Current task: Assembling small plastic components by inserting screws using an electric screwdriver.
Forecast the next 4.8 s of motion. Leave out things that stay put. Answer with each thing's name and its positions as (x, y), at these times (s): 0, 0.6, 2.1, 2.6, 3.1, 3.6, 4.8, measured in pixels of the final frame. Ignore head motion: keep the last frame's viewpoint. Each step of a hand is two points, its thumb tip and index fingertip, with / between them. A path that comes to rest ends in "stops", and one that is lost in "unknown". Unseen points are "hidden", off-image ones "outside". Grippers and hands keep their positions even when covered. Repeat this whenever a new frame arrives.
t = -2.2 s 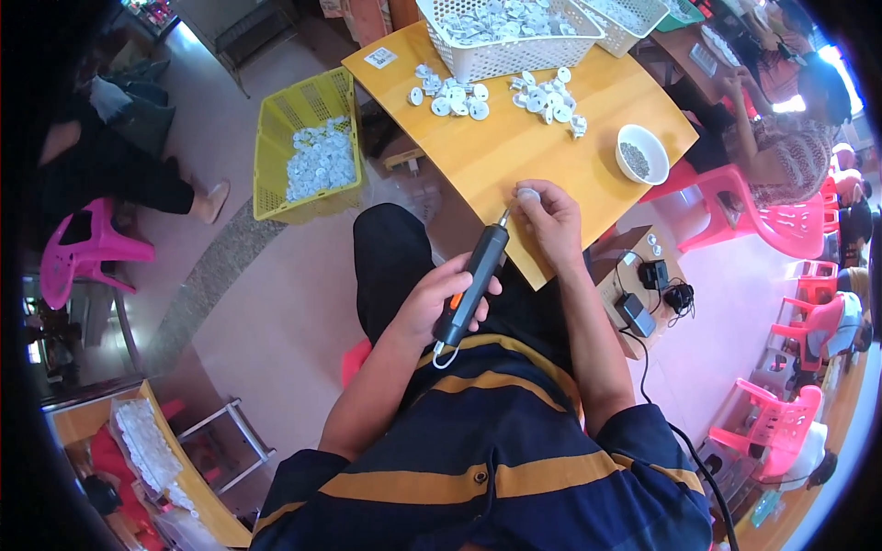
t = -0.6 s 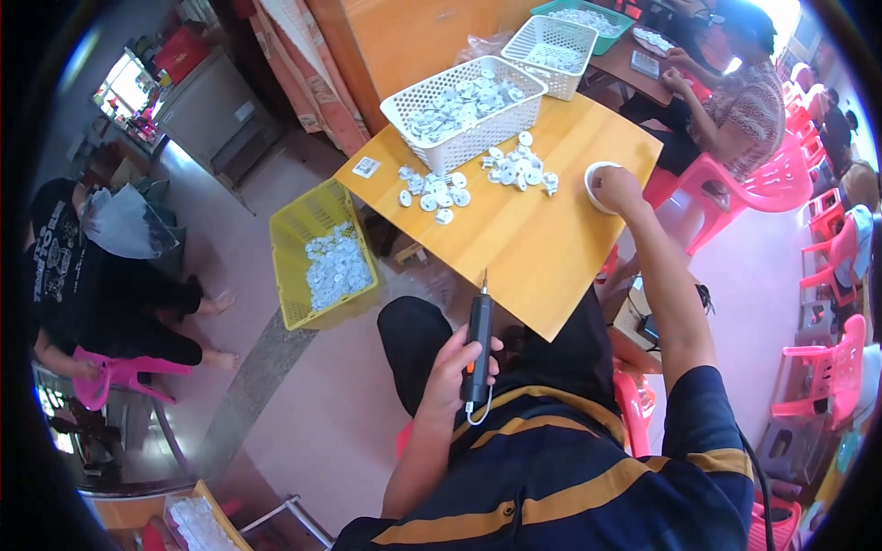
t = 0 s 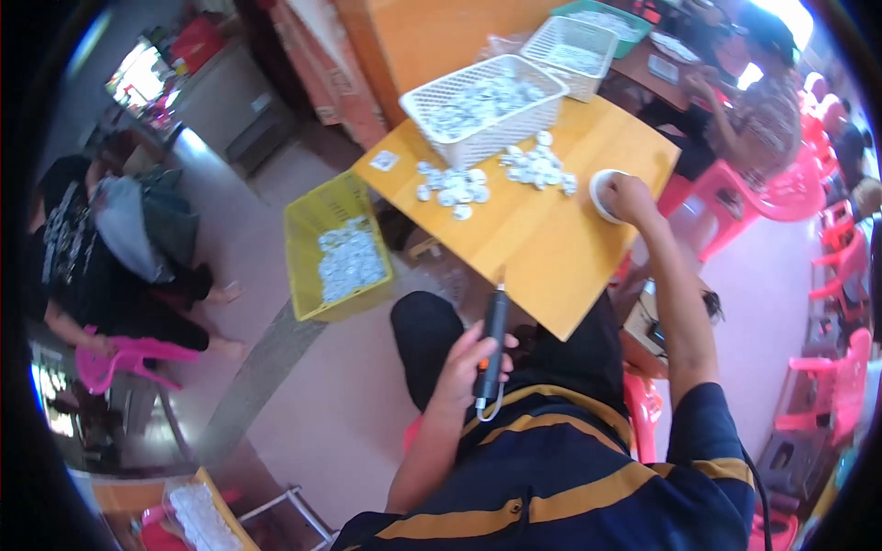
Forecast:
round white plastic part: (569, 185) (569, 185) (569, 185) (569, 185) (569, 185) (571, 181) (531, 232)
tiny metal screw: hidden hidden (516, 270) (512, 271) (506, 259) stops
right hand: (605, 191)/(612, 193) (602, 175)/(603, 175) (519, 249)/(521, 247) (514, 256)/(514, 249) (551, 214)/(557, 197) (561, 203)/(566, 192) (524, 235)/(520, 223)

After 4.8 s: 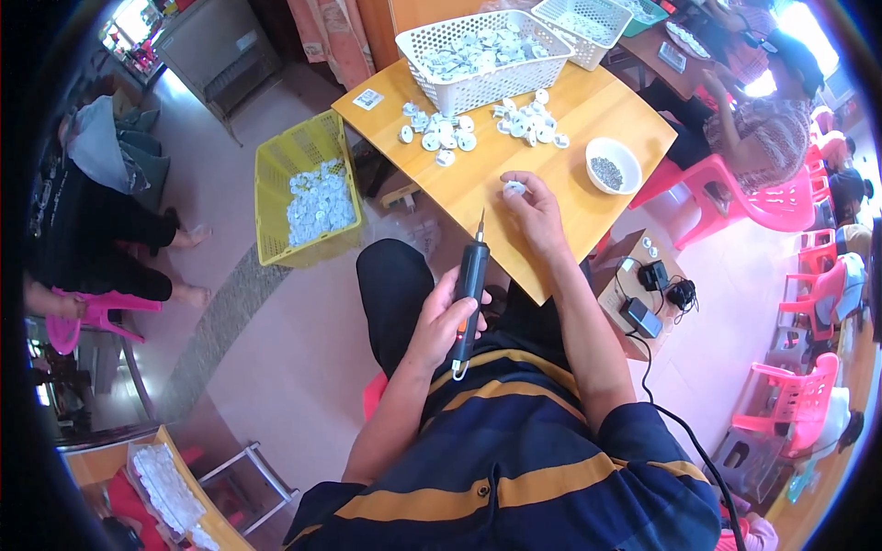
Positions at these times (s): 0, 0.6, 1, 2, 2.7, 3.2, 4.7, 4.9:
round white plastic part: (514, 189) (500, 198) (493, 203) (490, 208) (487, 213) (486, 213) (488, 211) (495, 195)
right hand: (505, 192)/(502, 179) (498, 200)/(495, 186) (491, 206)/(487, 194) (490, 211)/(485, 200) (487, 216)/(479, 204) (487, 215)/(478, 205) (485, 212)/(480, 200) (491, 197)/(489, 182)

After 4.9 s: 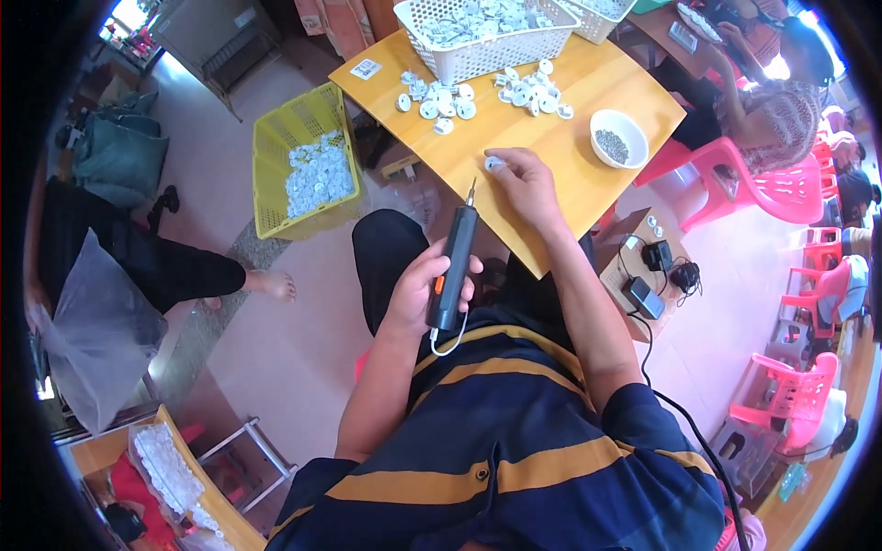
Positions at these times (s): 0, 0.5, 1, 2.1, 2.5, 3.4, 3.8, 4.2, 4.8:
black electric screwdriver: (452, 269) (450, 265) (450, 266) (457, 270) (463, 274) (468, 279) (470, 279) (471, 283) (463, 274)
tiny metal screw: hidden hidden hidden hidden (485, 184) (492, 194) (497, 194) (502, 196) (488, 181)
left hand: (445, 259)/(468, 237) (447, 260)/(462, 241) (449, 261)/(463, 241) (457, 270)/(471, 243) (466, 274)/(476, 246) (476, 281)/(475, 241) (476, 281)/(484, 248) (474, 282)/(488, 252) (467, 275)/(478, 243)
right hand: (491, 167)/(489, 152) (505, 127)/(509, 101) (599, 136)/(600, 133) (509, 164)/(505, 160) (490, 171)/(487, 166) (495, 185)/(491, 178) (502, 181)/(498, 175) (506, 188)/(500, 181) (518, 157)/(511, 145)

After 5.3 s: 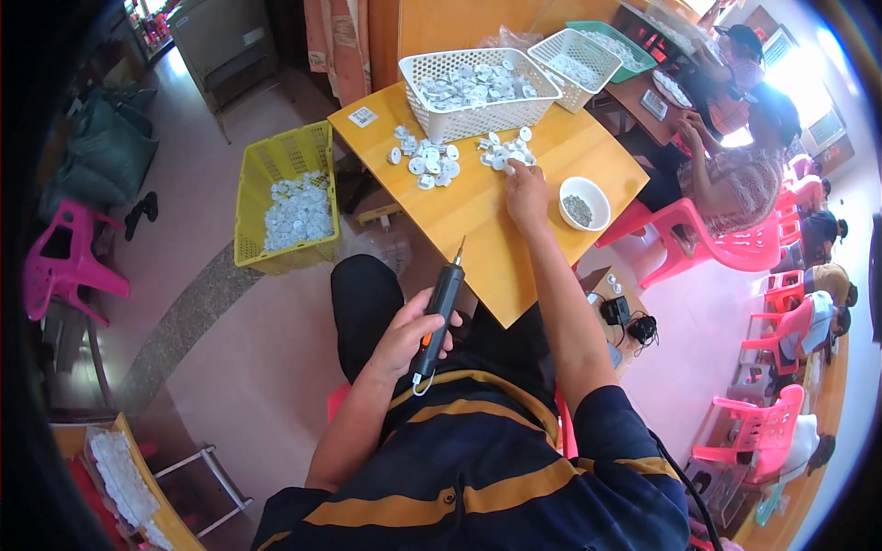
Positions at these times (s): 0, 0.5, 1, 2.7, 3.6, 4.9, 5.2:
black electric screwdriver: (437, 321) (441, 319) (441, 318) (438, 320) (436, 320) (430, 316) (409, 305)
round white plastic part: hidden (532, 172) (479, 224) (466, 238) (462, 238) (462, 237) (473, 233)
left hand: (440, 319)/(451, 292) (446, 318)/(456, 293) (442, 316)/(452, 291) (438, 314)/(450, 295) (439, 312)/(449, 293) (426, 305)/(445, 292) (398, 293)/(426, 278)
right hand: (511, 178)/(511, 163) (516, 186)/(527, 184) (477, 228)/(474, 216) (466, 241)/(462, 231) (464, 242)/(459, 231) (460, 238)/(456, 228) (466, 233)/(464, 227)

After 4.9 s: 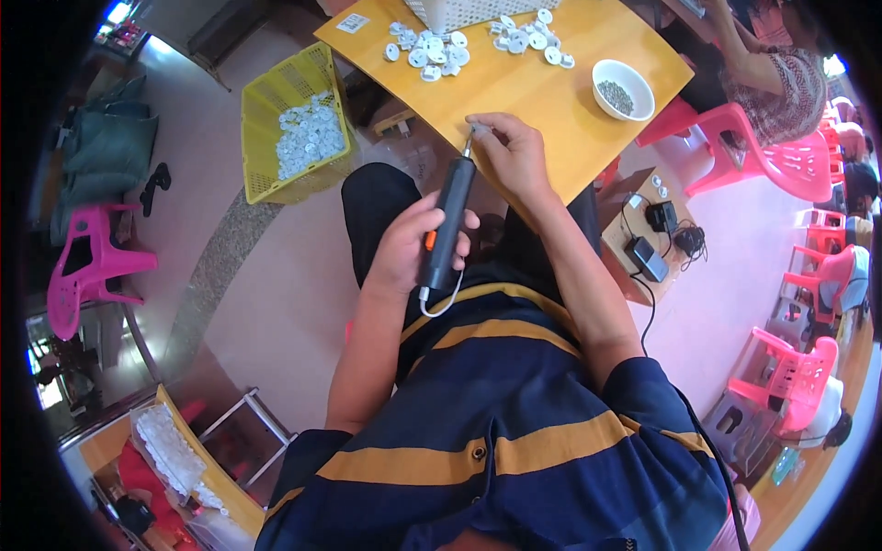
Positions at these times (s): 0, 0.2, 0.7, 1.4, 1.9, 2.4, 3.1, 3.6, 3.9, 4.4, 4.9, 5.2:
black electric screwdriver: (448, 223) (421, 212) (452, 225) (491, 250) (491, 246) (500, 247) (497, 243) (479, 228) (473, 231) (474, 231) (472, 233) (469, 236)
round white plastic part: (480, 129) (493, 124) (504, 93) (474, 62) stops
left hand: (440, 211)/(464, 193) (405, 200)/(440, 180) (449, 223)/(469, 195) (500, 257)/(515, 222) (505, 252)/(513, 219) (512, 254)/(521, 228) (509, 254)/(520, 222) (480, 222)/(496, 191) (473, 227)/(489, 196) (471, 225)/(485, 197) (479, 231)/(483, 198) (467, 227)/(485, 201)
right hand: (478, 132)/(473, 121) (485, 125)/(482, 118) (502, 94)/(502, 83) (611, 60)/(615, 58) (614, 80)/(615, 76) (620, 80)/(627, 82) (597, 55)/(597, 58) (523, 114)/(521, 109) (506, 122)/(507, 117) (508, 123)/(510, 118) (503, 134)/(503, 128) (506, 129)/(505, 123)

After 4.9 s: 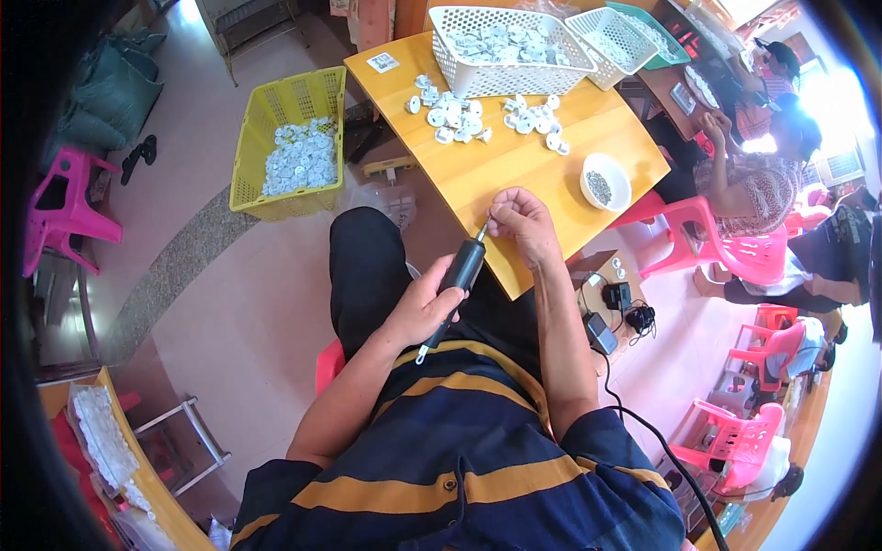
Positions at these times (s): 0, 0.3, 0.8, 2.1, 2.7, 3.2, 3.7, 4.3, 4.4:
round white plastic part: hidden hidden hidden (515, 176) (494, 194) (488, 195) stops
tiny metal screw: (489, 219) (493, 217) (486, 197) (486, 201) (484, 203) hidden hidden hidden hidden
right hand: (496, 207)/(497, 202) (500, 204)/(500, 198) (518, 157)/(521, 150) (512, 175)/(517, 164) (490, 192)/(490, 179) (484, 198)/(481, 186) stops

